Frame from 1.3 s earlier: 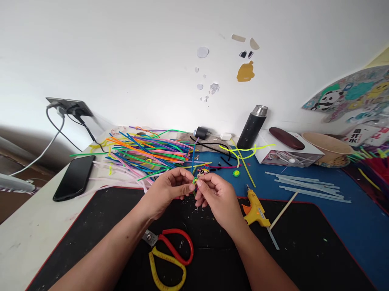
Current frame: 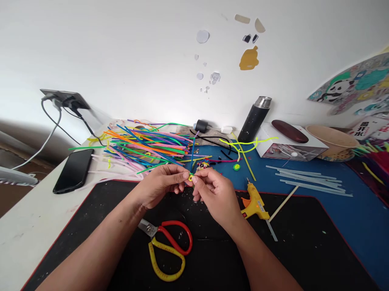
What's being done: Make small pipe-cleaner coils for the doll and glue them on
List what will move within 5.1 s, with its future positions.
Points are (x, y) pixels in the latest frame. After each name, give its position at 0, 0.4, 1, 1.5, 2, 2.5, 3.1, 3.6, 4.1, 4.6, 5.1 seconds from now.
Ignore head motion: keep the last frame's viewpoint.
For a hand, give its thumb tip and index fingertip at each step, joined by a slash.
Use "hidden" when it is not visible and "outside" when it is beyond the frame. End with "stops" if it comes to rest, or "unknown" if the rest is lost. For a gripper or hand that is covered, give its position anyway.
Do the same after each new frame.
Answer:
small yellow pipe-cleaner coil: (191, 178) (190, 179) (190, 180) (190, 181) (191, 180) (189, 180) (190, 179) (192, 177) (195, 175) (190, 186) (189, 189)
left hand: (193, 174)/(190, 178) (193, 176)/(190, 180) (194, 181)/(190, 183) (192, 181)/(190, 184) (195, 182)/(191, 184) (194, 184)/(191, 186) (193, 181)/(188, 182) (195, 177)/(191, 178) (198, 174)/(194, 179) (194, 180)/(190, 181) (192, 187)/(189, 188)
right hand: (192, 177)/(193, 181) (193, 177)/(193, 182) (193, 180)/(193, 184) (192, 181)/(189, 180) (193, 180)/(192, 183) (193, 182)/(187, 181) (195, 179)/(186, 176) (193, 176)/(193, 181) (193, 174)/(195, 181) (189, 184)/(193, 190) (188, 186)/(191, 191)

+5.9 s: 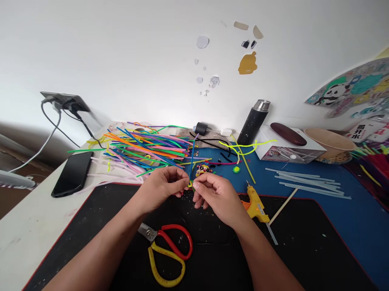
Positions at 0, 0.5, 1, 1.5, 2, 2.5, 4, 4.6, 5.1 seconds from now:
scissors with red and yellow handles: (162, 246) (162, 246) (162, 246) (162, 246) (162, 246) (162, 246) (162, 246) (162, 246) (154, 249)
small yellow pipe-cleaner coil: (190, 184) (191, 181) (192, 180) (192, 179) (193, 178) (194, 178) (203, 222) (203, 222) hidden
left hand: (196, 183)/(188, 183) (193, 175)/(188, 179) (192, 174)/(190, 179) (193, 174)/(190, 179) (192, 174)/(189, 178) (195, 175)/(191, 179) (189, 182)/(192, 184) (189, 183)/(192, 185) (176, 169)/(176, 171)
right hand: (192, 183)/(192, 188) (195, 181)/(191, 186) (196, 182)/(190, 183) (196, 181)/(192, 183) (197, 180)/(193, 184) (199, 181)/(195, 184) (196, 186)/(192, 189) (196, 185)/(191, 187) (150, 257)/(158, 239)

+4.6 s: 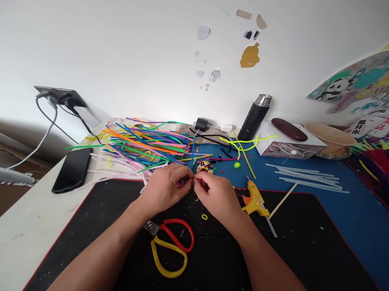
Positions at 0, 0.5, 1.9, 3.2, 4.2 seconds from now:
scissors with red and yellow handles: (165, 239) (156, 243) (195, 216) (189, 195) (192, 196)
left hand: (190, 179)/(193, 181) (176, 164)/(177, 167) (147, 141)/(145, 145) (167, 156)/(168, 159) (176, 162)/(177, 165)
right hand: (197, 180)/(192, 183) (153, 250)/(160, 233) (189, 225)/(188, 217) (173, 186)/(177, 182) (175, 185)/(182, 183)

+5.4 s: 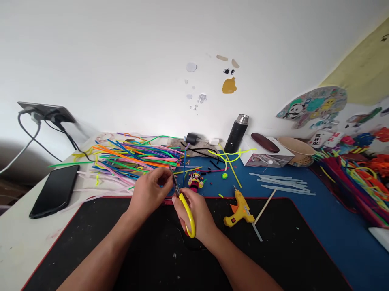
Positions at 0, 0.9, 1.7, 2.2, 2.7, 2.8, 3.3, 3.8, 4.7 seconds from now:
scissors with red and yellow handles: (185, 209) (215, 185) (214, 180) stops
left hand: (170, 177)/(170, 179) (162, 165)/(160, 169) (160, 163)/(158, 166) (175, 172)/(172, 176) (185, 178)/(179, 181) (186, 180)/(181, 183) (187, 182)/(183, 187) (186, 186)/(183, 191) (197, 226)/(199, 228)
right hand: (165, 198)/(172, 200) (208, 180)/(211, 175) (214, 177)/(213, 174) (185, 176)/(182, 181) (186, 181)/(185, 183) (187, 180)/(186, 182) (187, 183)/(187, 186) (187, 187)/(186, 189) (192, 177)/(193, 180)

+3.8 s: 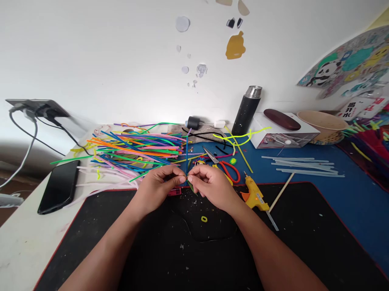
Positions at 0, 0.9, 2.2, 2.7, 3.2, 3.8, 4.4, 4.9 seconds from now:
small yellow pipe-cleaner coil: (204, 219) (205, 220) (184, 175) (181, 172) (177, 168) (182, 173) (184, 175) (185, 177)
left hand: (188, 177)/(185, 182) (204, 217)/(206, 219) (186, 174)/(183, 172) (182, 171)/(181, 170) (179, 167)/(177, 165) (183, 171)/(182, 169) (184, 173)/(184, 173) (185, 174)/(185, 174)
right hand: (189, 177)/(188, 180) (194, 167)/(195, 170) (188, 172)/(190, 176) (188, 172)/(190, 176) (186, 175)/(187, 179) (186, 179)/(186, 183) stops

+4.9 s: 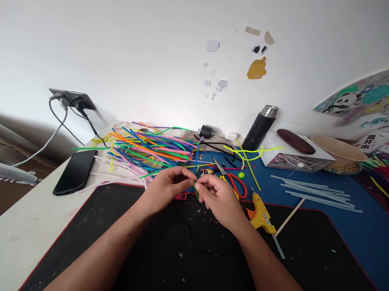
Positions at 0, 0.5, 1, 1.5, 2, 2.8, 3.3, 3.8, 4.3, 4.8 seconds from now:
left hand: (196, 180)/(195, 180) (200, 181)/(196, 180) (203, 189)/(200, 175) (199, 185)/(199, 179) (201, 187)/(201, 179) (199, 184)/(199, 180) (201, 183)/(195, 184) (200, 179)/(194, 183) (204, 186)/(198, 189) (201, 180)/(195, 185)
right hand: (196, 184)/(195, 188) (195, 184)/(195, 187) (199, 177)/(200, 184) stops

